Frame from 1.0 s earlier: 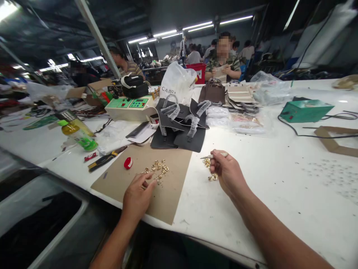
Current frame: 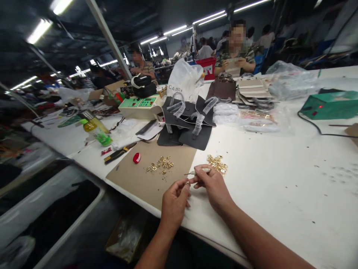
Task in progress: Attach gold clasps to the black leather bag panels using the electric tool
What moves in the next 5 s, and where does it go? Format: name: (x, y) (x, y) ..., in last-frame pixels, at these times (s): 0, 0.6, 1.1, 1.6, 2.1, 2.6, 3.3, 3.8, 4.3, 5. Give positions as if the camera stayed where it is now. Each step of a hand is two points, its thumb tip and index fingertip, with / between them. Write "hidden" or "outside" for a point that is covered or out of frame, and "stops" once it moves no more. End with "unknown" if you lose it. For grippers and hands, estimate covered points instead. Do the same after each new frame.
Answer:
white-handled pointed tool: (200, 171) (190, 181) (190, 184) (191, 183) (192, 179) (218, 156) hidden hidden (216, 157) (133, 157)
small gold clasp: (187, 182) (179, 187) (179, 188) (179, 188) (179, 188) hidden hidden hidden hidden hidden
left hand: (191, 184)/(190, 181) (183, 189)/(184, 186) (182, 189)/(184, 186) (179, 190)/(183, 186) (178, 191)/(181, 191) (163, 172)/(164, 166) unknown
right hand: (196, 167)/(195, 171) (185, 179)/(188, 183) (185, 182)/(187, 187) (186, 180)/(188, 186) (186, 174)/(189, 182) (216, 151)/(214, 156) unknown

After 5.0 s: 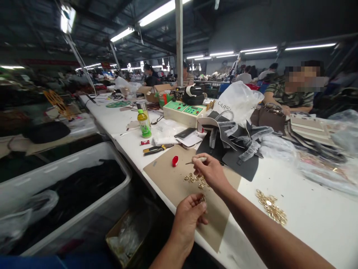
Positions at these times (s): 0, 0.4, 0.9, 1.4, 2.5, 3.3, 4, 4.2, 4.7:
white-handled pointed tool: (197, 161) (180, 155) (180, 155) (216, 177) (215, 192) (346, 201) (333, 200) (320, 201) (285, 204)
small gold clasp: (202, 200) (197, 196) (195, 192) (197, 191) (202, 194) hidden hidden hidden hidden
small gold clasp: hidden hidden hidden hidden hidden hidden hidden (272, 206) (252, 200)
left hand: (209, 203)/(204, 198) (199, 199)/(199, 197) (196, 193)/(196, 191) (200, 192)/(197, 191) (202, 197)/(203, 194) (244, 197)/(243, 192) (279, 212)/(279, 211) (271, 209)/(271, 214) (254, 202)/(248, 204)
right hand: (192, 159)/(193, 161) (176, 157)/(177, 158) (176, 156)/(177, 158) (211, 173)/(212, 178) (209, 190)/(210, 193) (347, 194)/(336, 198) (335, 191)/(323, 196) (321, 192)/(308, 196) (286, 198)/(278, 203)

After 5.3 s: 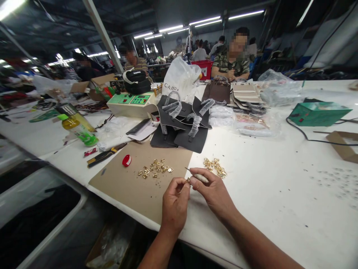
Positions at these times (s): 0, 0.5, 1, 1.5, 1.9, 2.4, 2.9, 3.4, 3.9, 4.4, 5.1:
white-handled pointed tool: (197, 176) (197, 178) (199, 176) (198, 181) (197, 181) (197, 180) (236, 153) (243, 151) (206, 175) (162, 168) (119, 161)
small gold clasp: (189, 181) (188, 181) (181, 183) (182, 188) (183, 188) (176, 184) hidden hidden hidden hidden hidden
left hand: (190, 184)/(189, 189) (186, 185)/(184, 179) (182, 185)/(180, 181) (186, 189)/(185, 184) (185, 189)/(185, 184) (175, 186)/(174, 182) (194, 174)/(191, 169) (214, 172)/(214, 172) (192, 184)/(192, 183) (165, 197)/(165, 191) (157, 202)/(162, 197)
right hand: (190, 180)/(189, 172) (189, 186)/(188, 175) (195, 179)/(192, 172) (194, 179)/(192, 184) (192, 180)/(191, 186) (194, 175)/(193, 183) (236, 149)/(231, 151) (245, 145)/(240, 149) (203, 174)/(203, 172) unknown

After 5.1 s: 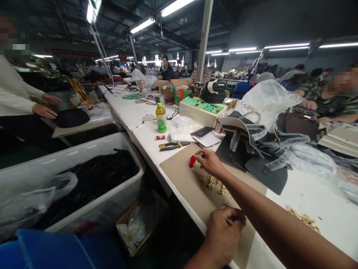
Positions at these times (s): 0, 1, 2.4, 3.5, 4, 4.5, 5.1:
white-handled pointed tool: (199, 155) (264, 184) (288, 220) outside (348, 239) (322, 248) (319, 249)
small gold clasp: hidden (245, 212) (254, 216) hidden hidden hidden hidden
small gold clasp: hidden hidden hidden hidden (297, 239) (276, 238) (277, 238)
left hand: (243, 223)/(249, 221) (249, 216)/(245, 212) (253, 219)/(253, 217) (334, 247)/(334, 248) (298, 240)/(295, 244) (275, 242)/(279, 246) (275, 241)/(278, 243)
right hand: (196, 156)/(195, 157) (268, 177)/(259, 181) (287, 213)/(282, 221) outside outside/(342, 234) (322, 242)/(315, 249) (316, 244)/(313, 250)

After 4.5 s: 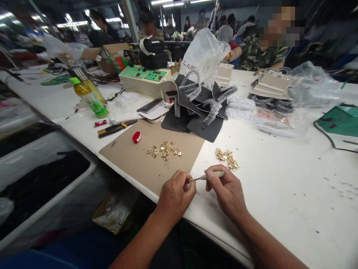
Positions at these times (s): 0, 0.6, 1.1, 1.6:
white-handled pointed tool: (209, 176) (207, 178) (204, 179) (158, 191)
small gold clasp: (191, 181) (193, 181) (188, 184) (153, 188)
left hand: (191, 184)/(192, 186) (191, 183)/(192, 183) (186, 186)/(188, 188) (149, 190)/(151, 193)
right hand: (208, 172)/(207, 178) (205, 175)/(205, 180) (199, 174)/(201, 183) (155, 184)/(160, 194)

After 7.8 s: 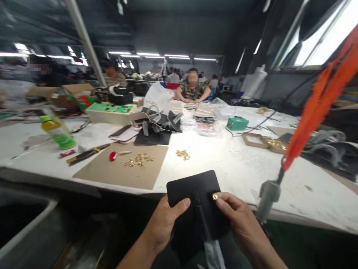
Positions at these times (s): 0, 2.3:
black leather bag panel: (197, 213) (210, 208)
left hand: (188, 198)/(192, 188) (197, 224)/(204, 200)
right hand: (218, 200)/(212, 199) (214, 223)/(215, 199)

